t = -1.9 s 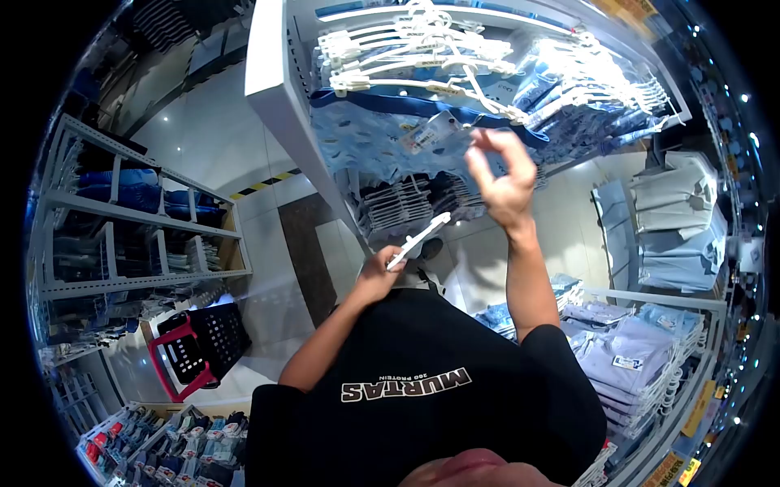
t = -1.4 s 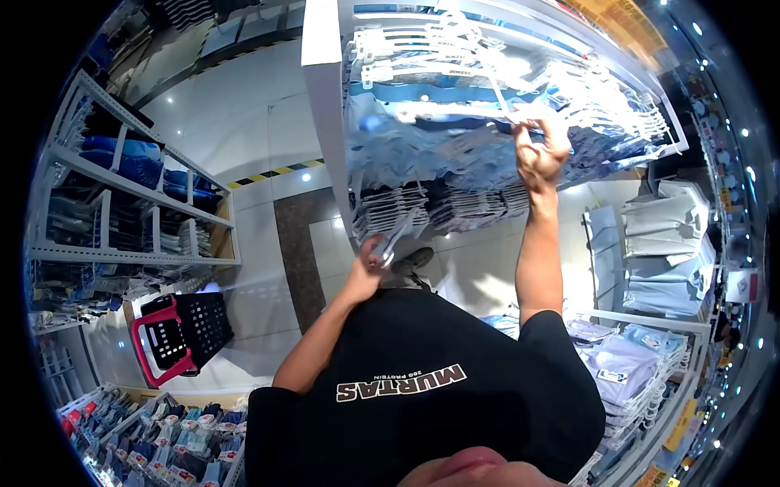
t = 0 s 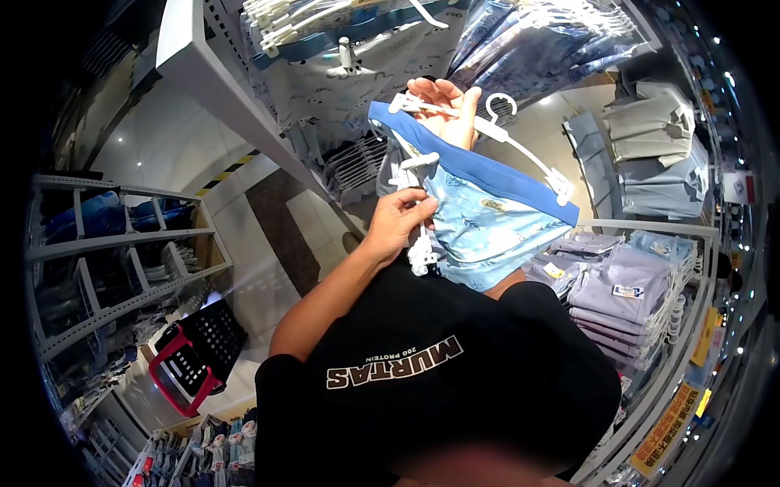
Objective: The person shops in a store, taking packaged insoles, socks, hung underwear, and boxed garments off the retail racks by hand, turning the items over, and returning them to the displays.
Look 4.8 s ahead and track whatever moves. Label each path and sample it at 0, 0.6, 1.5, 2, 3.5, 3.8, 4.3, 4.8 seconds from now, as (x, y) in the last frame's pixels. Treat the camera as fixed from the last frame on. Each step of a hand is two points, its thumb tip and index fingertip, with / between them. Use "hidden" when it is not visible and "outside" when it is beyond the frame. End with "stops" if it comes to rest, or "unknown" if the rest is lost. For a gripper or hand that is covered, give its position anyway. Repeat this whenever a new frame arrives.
pale gray printed underwear on hanger: (400, 180) (354, 175) (326, 196) (332, 229) (389, 154) (383, 96) (347, 80) (374, 79)
light blue underwear with navy waistband on hanger: (485, 209) (427, 187) (393, 167) (360, 76) (464, 50) stops
left hand: (435, 203)/(436, 202) (400, 206)/(408, 196) (364, 206)/(361, 203) (326, 240)/(331, 234) (347, 203)/(346, 211) (340, 191)/(338, 194) (376, 223)/(372, 218) (427, 198)/(421, 196)
right hand: (482, 95)/(439, 82) (437, 98)/(438, 92) (456, 120)/(456, 101) (424, 6)/outside (443, 92)/(440, 96) (439, 18)/(441, 20) (439, 34)/(449, 14) (581, 37)/(596, 37)

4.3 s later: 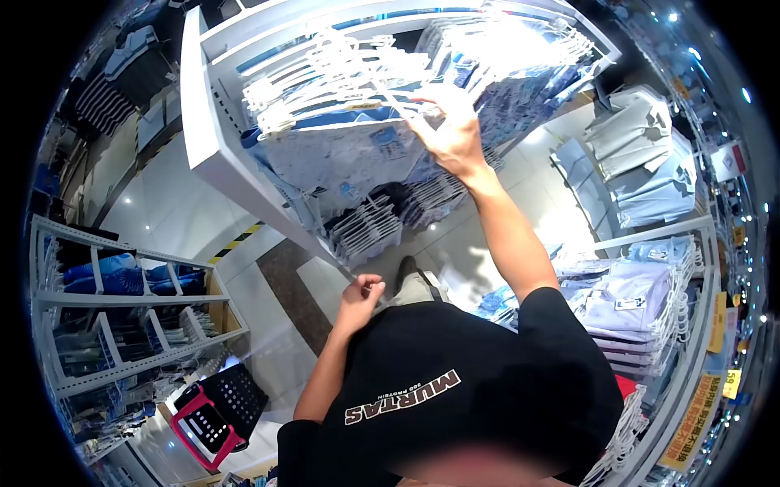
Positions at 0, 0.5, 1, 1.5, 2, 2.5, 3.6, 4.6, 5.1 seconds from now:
pale gray printed underwear on hanger: (341, 158) (361, 157) stops
light blue and white patterned underwear on hanger: hidden (572, 83) (562, 93) (543, 134) (569, 155) (569, 168) (525, 174) (492, 202) (535, 188)
pale lavender patterned underwear on hanger: hidden (490, 103) (490, 103) (490, 103) (490, 103) (490, 103) (490, 103) (568, 127) (584, 172)
left hand: (382, 284)/(378, 280) (425, 257)/(419, 255) (493, 199)/(477, 188) (519, 146)/(514, 156) (570, 188)/(565, 185) (543, 175)/(523, 164) (531, 174)/(528, 182) (498, 191)/(498, 193) (540, 170)/(535, 171)
right hand: (409, 116)/(414, 97) (539, 76)/(553, 71) (564, 73)/(576, 69) (567, 117)/(566, 110) (579, 122)/(576, 123) (571, 122)/(567, 118) (534, 161)/(526, 143) (596, 90)/(593, 87) (591, 115)/(588, 119)

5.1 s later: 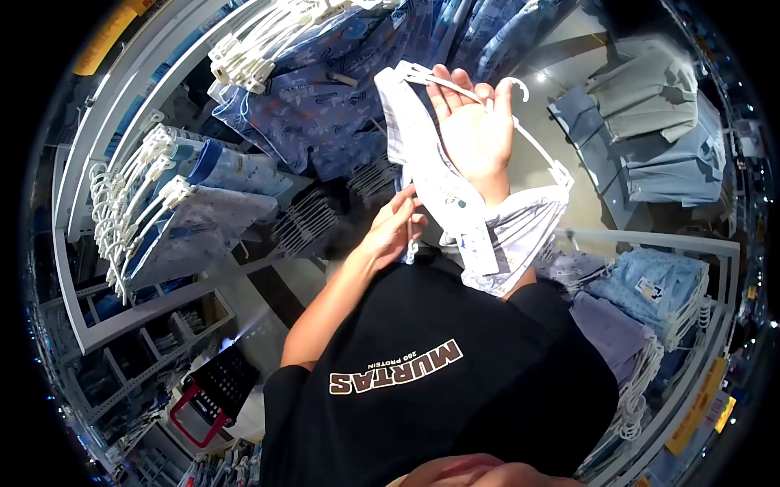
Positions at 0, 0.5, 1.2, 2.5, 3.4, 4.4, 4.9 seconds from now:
light blue and white patterned underwear on hanger: (408, 225) (407, 251) (376, 206) (357, 224) (394, 203) (367, 106) (334, 115)
pale lavender patterned underwear on hanger: (473, 213) (462, 213) (459, 213) (337, 89) (315, 114) stops
left hand: (410, 200)/(422, 189) (406, 203)/(414, 205) (396, 211)/(397, 208) (349, 256)/(347, 234) (375, 239)/(373, 224) (320, 159)/(316, 150) (322, 152)/(326, 151)
right hand: (511, 84)/(487, 100) (487, 96)/(464, 102) (446, 95)/(462, 102) (343, 0)/outside (393, 36)/(398, 20) (377, 15)/(385, 10) (327, 30)/(346, 1)

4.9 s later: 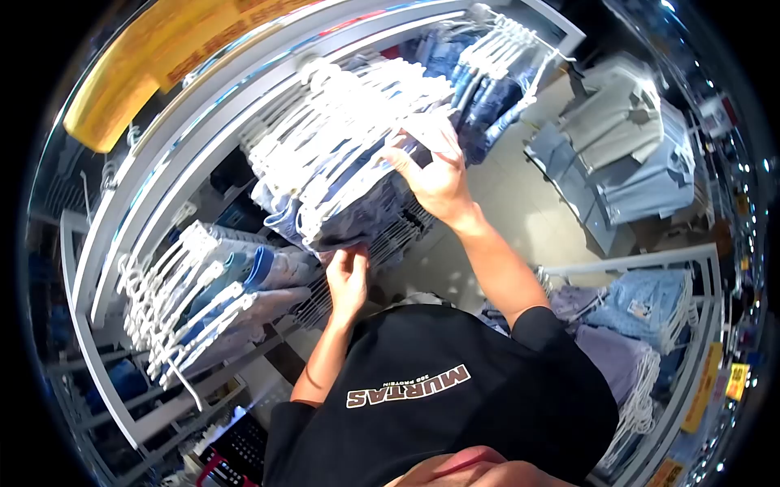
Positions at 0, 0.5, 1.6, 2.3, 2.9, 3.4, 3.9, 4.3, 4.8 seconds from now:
light blue and white patterned underwear on hanger: (366, 213) (371, 197) stops
blue camouflage underwear on hanger: (502, 119) (502, 119) (581, 123) (576, 143) (598, 164) (591, 170) (596, 168) (558, 181) (529, 185)
left hand: (363, 251)/(365, 250) (415, 263)/(412, 261) (522, 168)/(494, 138) (526, 169)/(524, 170) (540, 195)/(517, 181) (545, 182)/(541, 179) (529, 178)/(518, 176) (532, 182)/(525, 177) (507, 206)/(498, 199)
right hand: (385, 157)/(401, 128) (531, 124)/(535, 118) (579, 105)/(584, 94) (567, 139)/(565, 134) (579, 131)/(565, 128) (579, 137)/(566, 135) (552, 134)/(555, 143) (525, 169)/(518, 161) (528, 56)/(535, 45)

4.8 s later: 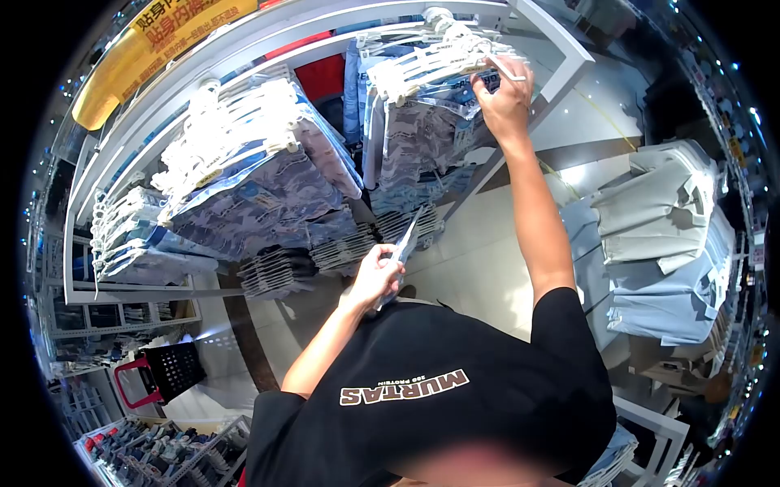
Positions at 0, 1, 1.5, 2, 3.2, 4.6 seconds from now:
blue camouflage underwear on hanger: (402, 250) (415, 252) (416, 286) (434, 191) (387, 257) (445, 157)
gray camouflage underwear on hanger: (420, 140) (509, 265) (507, 271) (446, 260) (426, 130) (412, 122)
left hand: (400, 264)/(397, 253) (436, 236)/(441, 227) (452, 250)/(448, 263) (405, 231)/(418, 231) (397, 277)/(396, 274) (417, 199)/(401, 162)
right hand: (479, 77)/(489, 60) (542, 177)/(526, 167) (532, 179)/(513, 172) (487, 191)/(490, 184) (489, 79)/(491, 75) (514, 104)/(518, 105)

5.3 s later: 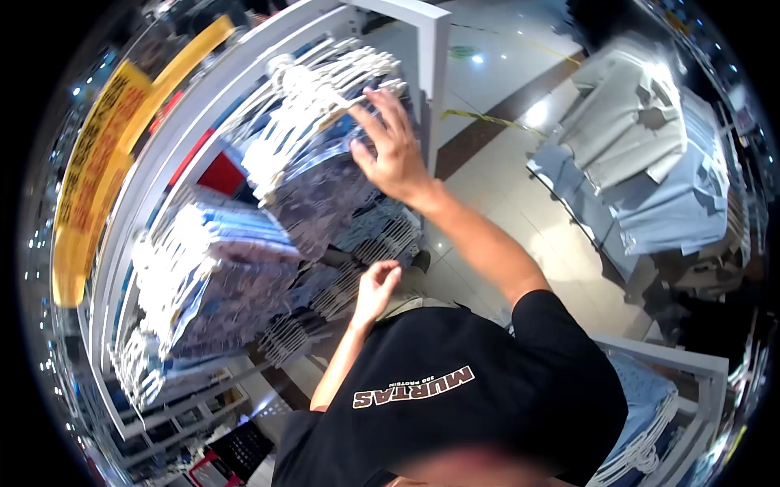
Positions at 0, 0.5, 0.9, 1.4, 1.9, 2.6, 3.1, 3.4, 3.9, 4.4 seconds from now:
left hand: (398, 271)/(397, 265) (434, 211)/(430, 203) (439, 164)/(428, 154) (440, 165)/(432, 161) (438, 168)/(427, 170) (442, 164)/(446, 168) (353, 100)/(348, 113) (342, 94)/(346, 111) (332, 93)/(333, 103) (336, 102)/(343, 112)
right hand: (355, 142)/(354, 108) (483, 293)/(486, 295) (513, 265)/(512, 268) (502, 172)/(502, 174) (472, 135)/(471, 136) (466, 99)/(470, 106) (413, 59)/(412, 60) (380, 59)/(381, 61) (325, 65)/(326, 67) (302, 74)/(303, 76)

